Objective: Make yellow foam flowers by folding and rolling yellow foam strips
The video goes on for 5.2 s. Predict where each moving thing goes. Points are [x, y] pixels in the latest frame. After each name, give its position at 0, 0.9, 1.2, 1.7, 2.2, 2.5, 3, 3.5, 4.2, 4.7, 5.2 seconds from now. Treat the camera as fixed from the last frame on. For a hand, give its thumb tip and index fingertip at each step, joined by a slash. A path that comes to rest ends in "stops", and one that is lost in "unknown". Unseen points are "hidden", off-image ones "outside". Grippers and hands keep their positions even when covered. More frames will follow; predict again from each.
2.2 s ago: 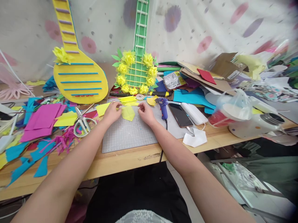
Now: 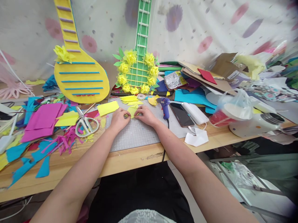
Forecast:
left hand: [129, 117]/[130, 117] [129, 117]/[130, 116] [129, 116]/[132, 116] [132, 116]/[131, 116] [133, 116]/[132, 116] [123, 117]/[129, 114] [129, 116]/[132, 116] [131, 116]/[132, 111] [129, 115]/[131, 111] [130, 115]/[131, 115] [133, 118]/[131, 116]
right hand: [135, 117]/[134, 116] [135, 114]/[137, 116] [134, 115]/[137, 115] [136, 115]/[136, 110] [138, 114]/[135, 111] [138, 114]/[135, 111] [137, 116]/[134, 115] [137, 116]/[134, 111] [133, 117]/[133, 113] [133, 117]/[133, 116] [136, 116]/[133, 116]

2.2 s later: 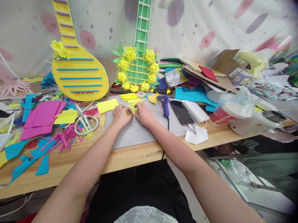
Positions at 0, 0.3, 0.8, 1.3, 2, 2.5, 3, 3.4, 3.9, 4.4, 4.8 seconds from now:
left hand: [132, 114]/[131, 114] [122, 115]/[129, 112] [128, 114]/[131, 114] [130, 113]/[132, 109] [128, 113]/[130, 109] [129, 113]/[131, 113] [132, 116]/[131, 114] [132, 116]/[131, 113] [124, 113]/[130, 112] [123, 113]/[128, 104] [127, 115]/[130, 106]
right hand: [137, 112]/[135, 108] [137, 112]/[135, 109] [136, 113]/[134, 113] [137, 114]/[134, 109] [133, 115]/[133, 111] [133, 115]/[133, 114] [136, 114]/[133, 114] [135, 114]/[133, 114] [133, 116]/[133, 114] [135, 115]/[131, 114] [142, 109]/[137, 110]

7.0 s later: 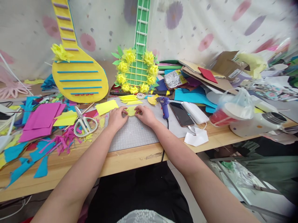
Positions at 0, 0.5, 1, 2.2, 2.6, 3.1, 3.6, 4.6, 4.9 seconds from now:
left hand: [127, 116]/[128, 109] [127, 113]/[126, 107] [127, 112]/[126, 106] [128, 112]/[131, 113] [131, 112]/[131, 112] [127, 113]/[131, 113] [126, 113]/[126, 107] [125, 109]/[125, 105] [128, 110]/[128, 106]
right hand: [137, 114]/[134, 111] [137, 112]/[136, 109] [138, 112]/[136, 108] [137, 112]/[135, 111] [135, 113]/[135, 111] [138, 113]/[135, 112] [140, 112]/[136, 110] [139, 112]/[137, 105] [138, 112]/[135, 104]

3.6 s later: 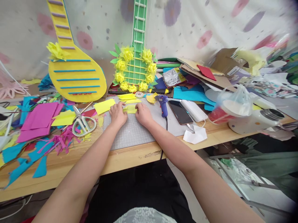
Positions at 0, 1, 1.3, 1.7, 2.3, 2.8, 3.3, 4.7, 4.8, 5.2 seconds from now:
yellow foam piece: [131, 110] [131, 111] [131, 113] [135, 104] [130, 107] [129, 109] stops
left hand: [125, 112]/[125, 106] [124, 108]/[124, 104] [127, 109]/[127, 105] [133, 103]/[132, 103] [127, 107]/[130, 102] [124, 109]/[126, 102] [121, 114]/[125, 109] [123, 111]/[122, 112] stops
right hand: [139, 111]/[135, 109] [138, 110]/[136, 104] [137, 111]/[134, 103] [139, 103]/[141, 96] [141, 111]/[133, 107] [135, 109]/[131, 108] [136, 110]/[131, 109] [132, 110]/[133, 111] stops

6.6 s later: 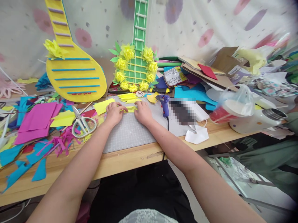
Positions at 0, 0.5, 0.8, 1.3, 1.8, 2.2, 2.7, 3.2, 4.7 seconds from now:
left hand: [123, 111]/[127, 111] [122, 111]/[126, 105] [124, 110]/[126, 106] [125, 111]/[126, 112] [127, 112]/[127, 111] [134, 111]/[132, 111] [134, 112]/[131, 111] [137, 110]/[133, 110] [137, 114]/[134, 113]
right hand: [136, 109]/[135, 105] [136, 109]/[132, 105] [135, 109]/[131, 109] [132, 110]/[132, 110] [132, 110]/[133, 108] [132, 105]/[137, 101] [133, 104]/[138, 101] [134, 103]/[139, 100] [135, 101]/[138, 102]

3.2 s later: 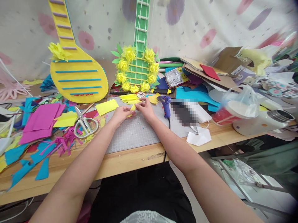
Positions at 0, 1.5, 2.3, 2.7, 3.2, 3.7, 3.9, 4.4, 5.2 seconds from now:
left hand: [138, 111]/[134, 111] [138, 114]/[135, 114] [138, 114]/[135, 113] [137, 108]/[136, 110] [137, 110]/[135, 112] [136, 110]/[133, 113] [135, 109]/[132, 113] [132, 104]/[130, 106] [136, 113]/[130, 110]
right hand: [135, 104]/[140, 101] [136, 102]/[139, 103] [134, 103]/[140, 101] [134, 104]/[140, 101] [137, 102]/[143, 100] [140, 101]/[146, 99] [141, 101]/[146, 98] [140, 100]/[145, 99] [137, 103]/[142, 100]

